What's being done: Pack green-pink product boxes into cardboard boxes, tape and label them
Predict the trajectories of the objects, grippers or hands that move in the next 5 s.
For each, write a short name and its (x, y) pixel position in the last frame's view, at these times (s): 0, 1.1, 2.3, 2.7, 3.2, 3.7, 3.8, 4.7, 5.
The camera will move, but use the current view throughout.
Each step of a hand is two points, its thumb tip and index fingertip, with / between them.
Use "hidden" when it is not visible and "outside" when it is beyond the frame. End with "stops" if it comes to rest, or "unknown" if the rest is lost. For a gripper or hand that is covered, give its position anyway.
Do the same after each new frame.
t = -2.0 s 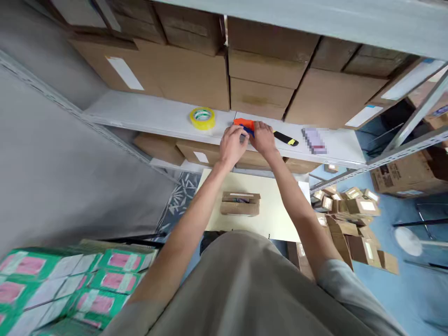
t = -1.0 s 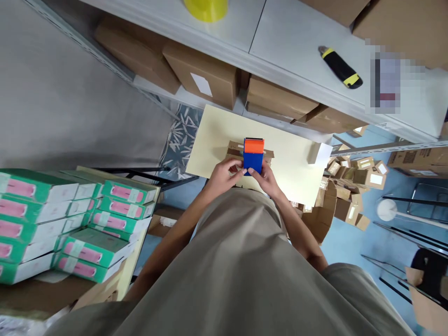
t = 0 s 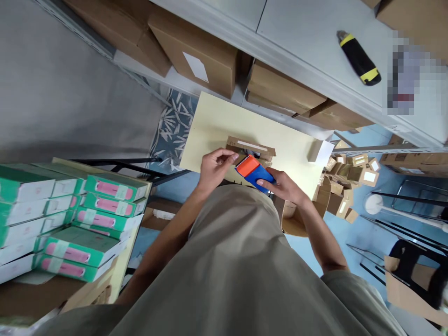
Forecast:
orange and blue tape dispenser: (254, 172) (263, 153) (255, 156) (256, 158) (299, 170) (290, 167) (291, 165) (290, 170) (290, 170)
small brown cardboard box: (251, 153) (251, 153) (244, 155) (244, 155) (251, 155) (250, 155) (250, 155) (250, 154) (249, 144)
left hand: (240, 154)/(235, 156) (208, 143)/(210, 151) (223, 143)/(218, 137) (235, 139)/(238, 138) (234, 139)/(236, 137) (235, 139)/(236, 137) (236, 139)/(236, 136) (235, 149)/(227, 155) (226, 155)/(225, 152)
right hand: (256, 181)/(261, 182) (262, 158)/(274, 163) (251, 160)/(262, 163) (253, 164)/(255, 160) (289, 173)/(302, 178) (284, 169)/(285, 168) (285, 168)/(287, 168) (267, 161)/(267, 157) (269, 165)/(267, 156)

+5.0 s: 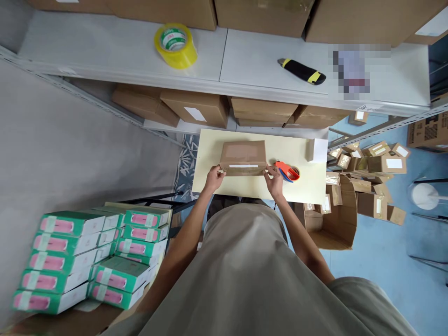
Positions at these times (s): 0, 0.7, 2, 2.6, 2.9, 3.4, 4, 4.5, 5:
orange and blue tape dispenser: (286, 172) (286, 170) (272, 225) (275, 193) (275, 191) (265, 202) (276, 173) (248, 184) (252, 191)
left hand: (226, 172)/(225, 169) (240, 188)/(238, 184) (233, 225)/(234, 227) (232, 182)/(231, 182) unknown
right hand: (264, 171)/(262, 164) (281, 176)/(283, 173) (275, 233)/(278, 225) (276, 199)/(280, 196) (275, 198)/(278, 194) (264, 208)/(265, 207) (278, 175)/(279, 179) (253, 187)/(248, 186) (258, 197)/(254, 193)

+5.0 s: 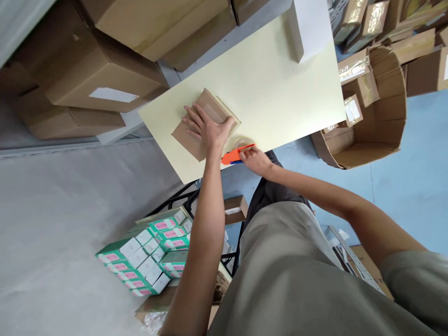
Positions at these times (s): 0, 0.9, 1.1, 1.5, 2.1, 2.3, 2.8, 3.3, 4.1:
orange and blue tape dispenser: (237, 153) (247, 139) (268, 109) (234, 106) (225, 79) outside outside stops
small brown cardboard box: (205, 125) (193, 136) (194, 138) (193, 136) (165, 127) (136, 132) (136, 132) (189, 132) (192, 137)
left hand: (233, 119)/(208, 98) (222, 147)/(219, 131) (221, 149)/(221, 131) (221, 153)/(223, 135) (199, 120)/(197, 106) outside (134, 102)/(146, 105) (211, 148)/(215, 145) unknown
right hand: (249, 156)/(244, 153) (255, 137)/(249, 136) (266, 113)/(271, 112) (232, 109)/(236, 106) (215, 91)/(217, 79) outside outside (218, 132)/(219, 134) (228, 128)/(223, 139)

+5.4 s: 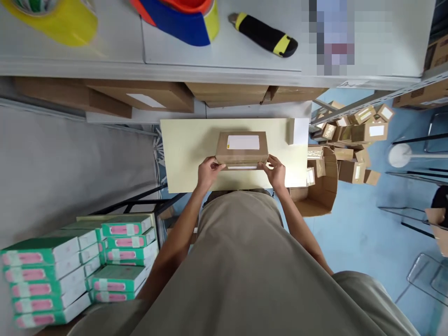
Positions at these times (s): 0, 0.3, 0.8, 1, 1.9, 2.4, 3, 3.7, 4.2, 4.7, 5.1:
white shipping label: hidden hidden hidden hidden hidden hidden (305, 124) (322, 112) (336, 103) (304, 143) (266, 156)
left hand: (224, 165)/(222, 161) (229, 167)/(230, 159) (261, 143)/(263, 136) (275, 143)/(279, 137) (280, 147)/(282, 143) (284, 151)/(287, 147) (290, 146)/(292, 137) (293, 134)/(295, 125) (298, 141)/(294, 125) (291, 148)/(283, 152) (257, 172)/(252, 174)
right hand: (261, 161)/(261, 158) (271, 165)/(265, 158) (300, 122)/(297, 114) (296, 121)/(292, 117) (305, 118)/(298, 120) (296, 144)/(291, 133) (312, 105)/(307, 106) unknown

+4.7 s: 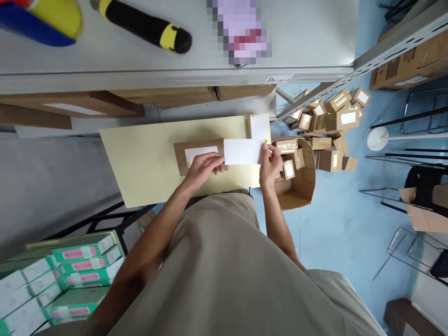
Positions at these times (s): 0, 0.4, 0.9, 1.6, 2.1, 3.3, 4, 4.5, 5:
white shipping label: (245, 151) (196, 172) (113, 193) (98, 194) (155, 193) (190, 178) (187, 184) (177, 195) (195, 169)
white label backing paper: hidden hidden hidden (113, 182) (0, 189) hidden hidden hidden hidden
left hand: (227, 159)/(224, 163) (175, 196)/(178, 196) (106, 213)/(119, 212) (97, 191)/(101, 191) (54, 161)/(49, 172) (172, 183)/(171, 181) (170, 191)/(169, 187) (171, 187)/(174, 188) (180, 167)/(179, 168)
right hand: (264, 141)/(261, 149) (218, 158)/(222, 160) (110, 217)/(113, 213) (105, 208)/(109, 211) (150, 202)/(160, 204) (218, 173)/(218, 174) (205, 178)/(207, 180) (185, 211)/(184, 214) (206, 165)/(213, 172)

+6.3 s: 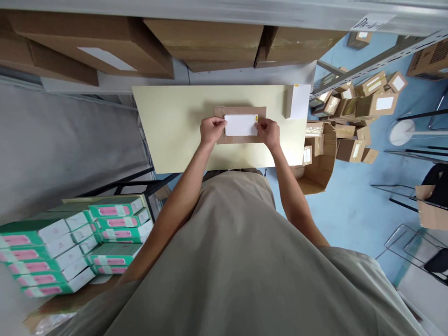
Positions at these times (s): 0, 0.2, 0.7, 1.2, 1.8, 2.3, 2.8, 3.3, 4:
small brown cardboard box: (240, 125) (240, 125) (240, 125) (240, 125) (240, 125) (240, 125) (239, 133) (279, 182) (345, 173)
white shipping label: (241, 125) (241, 125) (241, 125) (239, 125) (242, 125) (239, 125) (241, 132) (288, 179) (357, 172)
left hand: (225, 123)/(225, 123) (225, 122)/(226, 123) (225, 122)/(226, 123) (225, 122)/(225, 123) (224, 123)/(221, 118) (222, 127)/(221, 121) (215, 148)/(214, 139) (266, 171)/(269, 157) (335, 165)/(338, 158)
right hand: (255, 122)/(257, 127) (255, 124)/(257, 127) (257, 124)/(256, 127) (235, 136)/(245, 117) (217, 143)/(225, 124) (241, 127)/(254, 114) (261, 149)/(262, 148) (301, 201)/(294, 192) (350, 190)/(344, 188)

